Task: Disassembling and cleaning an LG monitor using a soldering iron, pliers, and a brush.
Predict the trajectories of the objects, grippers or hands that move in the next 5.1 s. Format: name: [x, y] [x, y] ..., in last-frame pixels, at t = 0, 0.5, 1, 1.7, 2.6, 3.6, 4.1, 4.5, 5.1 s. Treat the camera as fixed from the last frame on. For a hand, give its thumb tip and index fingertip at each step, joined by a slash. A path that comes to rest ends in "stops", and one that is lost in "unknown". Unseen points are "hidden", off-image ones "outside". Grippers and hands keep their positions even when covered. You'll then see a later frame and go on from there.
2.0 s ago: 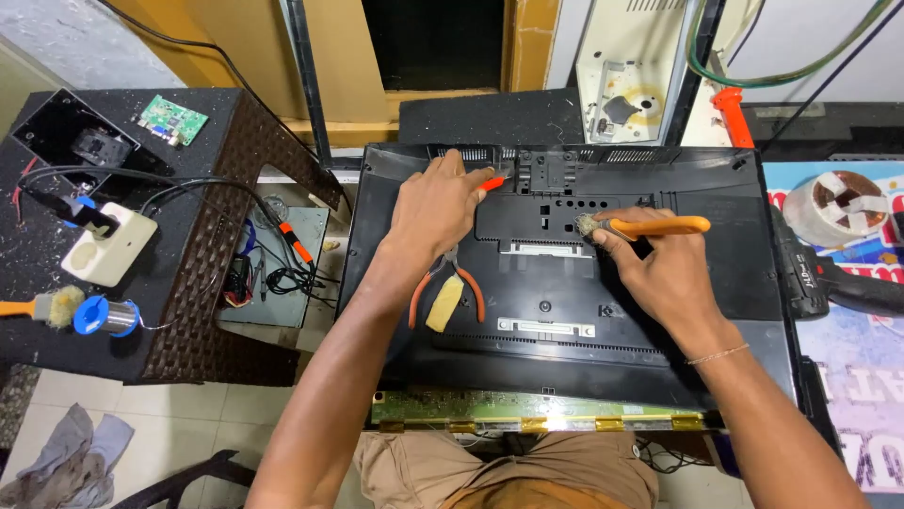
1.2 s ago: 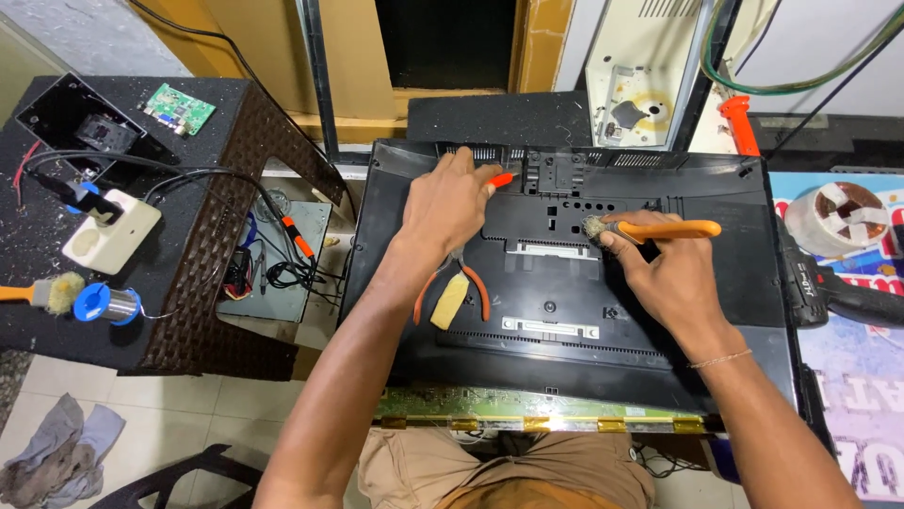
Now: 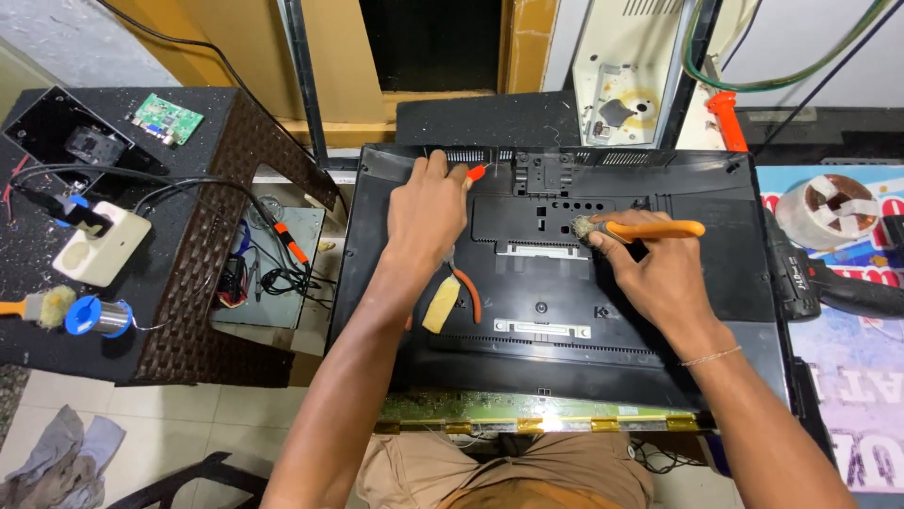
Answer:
red utility knife: [475, 174] [482, 174] [491, 173] [494, 174] [493, 172] [492, 178] [485, 171] [493, 176] [495, 176]
left hand: [465, 184]/[462, 177] [474, 186]/[469, 178] [481, 181]/[478, 177] [488, 183]/[481, 177] [487, 181]/[478, 176] [483, 184]/[480, 184] [476, 178]/[472, 187] [477, 175]/[478, 189] [482, 172]/[477, 194]

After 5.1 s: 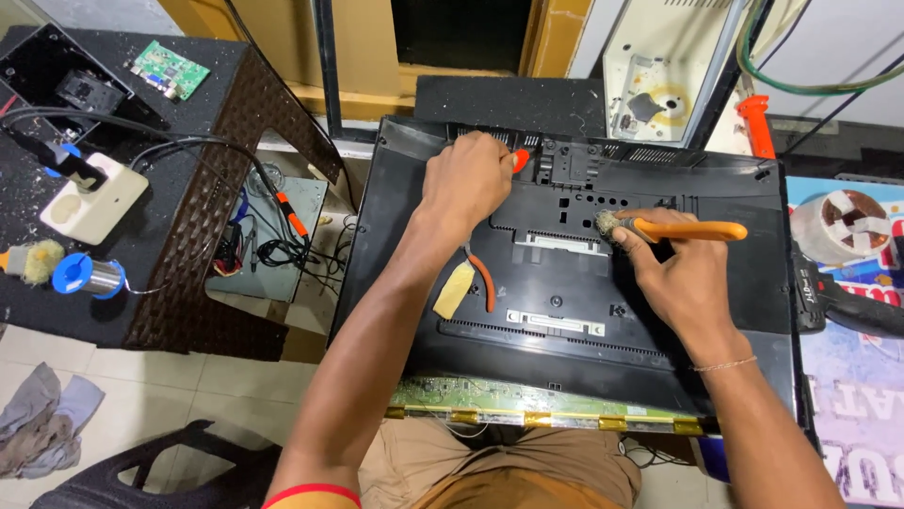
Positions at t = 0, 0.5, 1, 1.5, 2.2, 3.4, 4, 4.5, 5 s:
red utility knife: [520, 161] [508, 159] [520, 161] [516, 167] [521, 161] [446, 279] stops
orange-handled brush: [671, 229] [670, 229] [671, 225] [670, 228] [671, 229] [551, 148] [554, 130] [550, 115] [533, 128]
left hand: [507, 156]/[499, 178] [496, 153]/[487, 168] [508, 159]/[500, 175] [479, 178]/[497, 185] [484, 184]/[503, 183] [461, 292]/[450, 268] [458, 292]/[447, 271] stops
right hand: [618, 230]/[623, 221] [620, 231]/[621, 222] [616, 232]/[618, 221] [618, 231]/[620, 222] [618, 232]/[621, 224] [538, 166]/[532, 145] [544, 150]/[541, 132] [519, 152]/[525, 133] [524, 163]/[551, 153]

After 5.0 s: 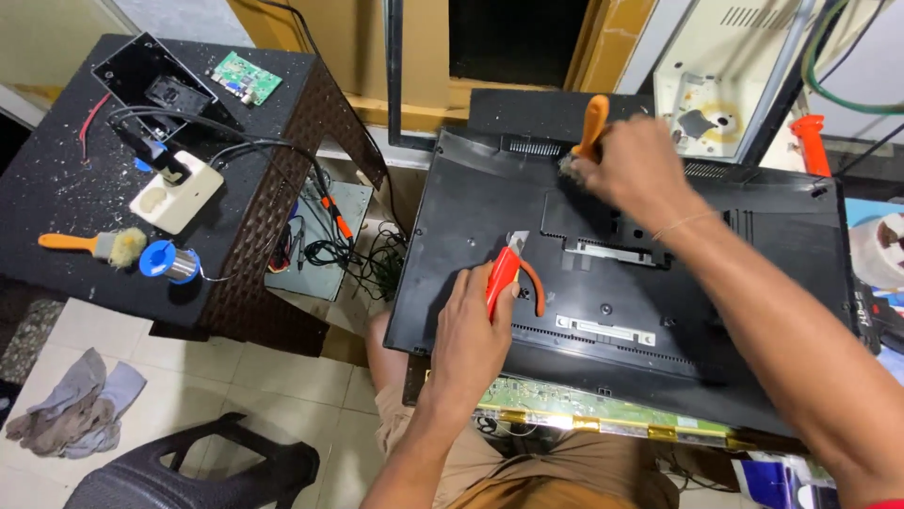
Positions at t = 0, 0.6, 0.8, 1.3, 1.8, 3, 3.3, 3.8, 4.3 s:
red utility knife: [503, 277] [502, 277] [520, 283] [538, 287] [538, 286] [385, 340] [384, 344] [390, 339] [394, 338]
orange-handled brush: [588, 139] [565, 138] [530, 124] [485, 132] [562, 137] [495, 143] [454, 300] [454, 201] [588, 199]
left hand: [513, 287]/[498, 269] [511, 289]/[496, 272] [523, 302]/[513, 278] [538, 304]/[525, 284] [541, 306]/[527, 280] [390, 341]/[383, 319] [384, 343]/[382, 325] [394, 344]/[387, 316] [400, 345]/[391, 319]
right hand: [577, 172]/[604, 163] [549, 173]/[573, 167] [506, 167]/[529, 154] [485, 175]/[495, 160] [545, 184]/[563, 173] [482, 159]/[488, 145] [462, 302]/[440, 307] [478, 221]/[440, 187] [559, 213]/[559, 202]

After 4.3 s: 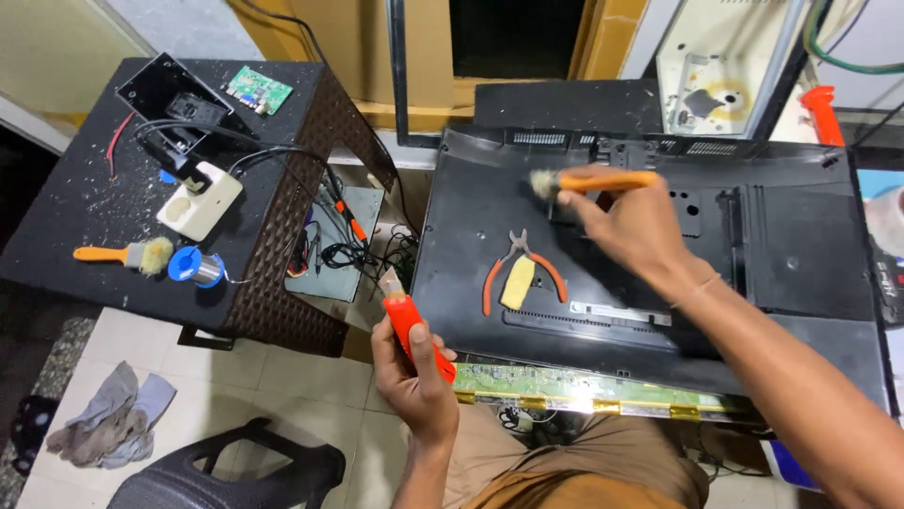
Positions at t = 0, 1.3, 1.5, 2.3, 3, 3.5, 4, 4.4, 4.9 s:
red utility knife: [410, 327] [471, 305] [473, 310] [476, 310] [481, 311] stops
orange-handled brush: [593, 181] [612, 232] [674, 190] [656, 269] [816, 324] [665, 384] [706, 372] outside [903, 401]
orange-handled cutting pliers: [521, 262] [504, 280] [507, 271] stops
small yellow sponge: [517, 283] [504, 296] [510, 288] stops
left hand: [416, 332]/[406, 309] [492, 315]/[471, 323] [493, 316]/[474, 332] [501, 315]/[470, 333] [505, 318]/[474, 328] [510, 316]/[477, 327] [510, 317]/[480, 330] [510, 317]/[476, 334] [511, 318]/[477, 326]
right hand: [565, 196]/[565, 186] [582, 252]/[581, 230] [651, 205]/[642, 190] [625, 280]/[625, 262] [766, 323]/[783, 306] [646, 378]/[629, 360] [714, 381]/[695, 379] [897, 422]/[899, 405] [875, 409]/[881, 394]

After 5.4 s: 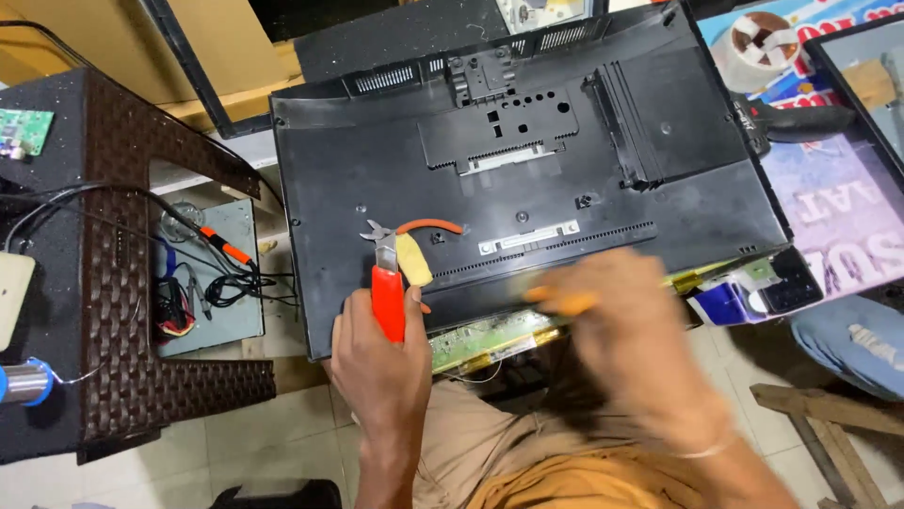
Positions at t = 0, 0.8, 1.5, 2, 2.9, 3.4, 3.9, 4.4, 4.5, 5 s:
red utility knife: [387, 298] [388, 303] [385, 300] [385, 299] [377, 301] [381, 300] [371, 335] [650, 208] [656, 207] [654, 199]
orange-handled brush: [554, 297] [775, 230] [830, 200] [752, 184] [723, 198] [797, 187] [857, 172] [828, 183] stops
left hand: [415, 292]/[393, 315] [420, 295]/[393, 316] [422, 286]/[399, 326] [419, 288]/[396, 323] [414, 288]/[392, 320] [423, 291]/[401, 313] [419, 308]/[386, 329] [655, 223]/[630, 223] [660, 226]/[639, 221] [657, 208]/[645, 225]
right hand: [592, 299]/[542, 310] [775, 249]/[766, 230] [804, 207]/[818, 189] [732, 201]/[721, 188] [716, 190]/[692, 190] [765, 169]/[753, 169] [798, 163]/[822, 150] [770, 178]/[778, 166] stops

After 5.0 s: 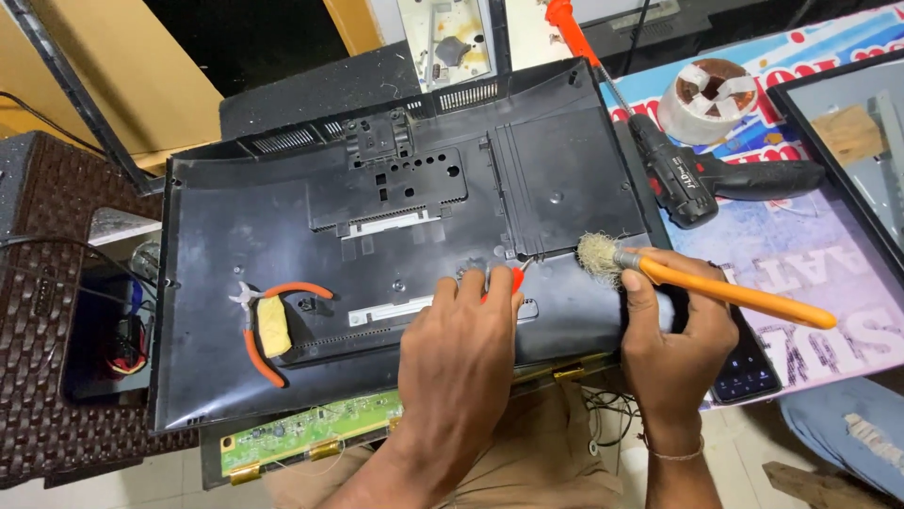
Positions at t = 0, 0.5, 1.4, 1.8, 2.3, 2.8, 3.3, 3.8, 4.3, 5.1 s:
red utility knife: [510, 283] [506, 284] [483, 293] [485, 289] [461, 305] [450, 314] [457, 316] [459, 319] stops
left hand: [516, 293]/[495, 313] [511, 284]/[494, 307] [465, 308]/[491, 305] [472, 312]/[493, 298] [473, 297]/[494, 309] [474, 307]/[498, 321] [491, 296]/[512, 317] [488, 304]/[508, 317] [488, 305]/[506, 318] [495, 307]/[520, 311]

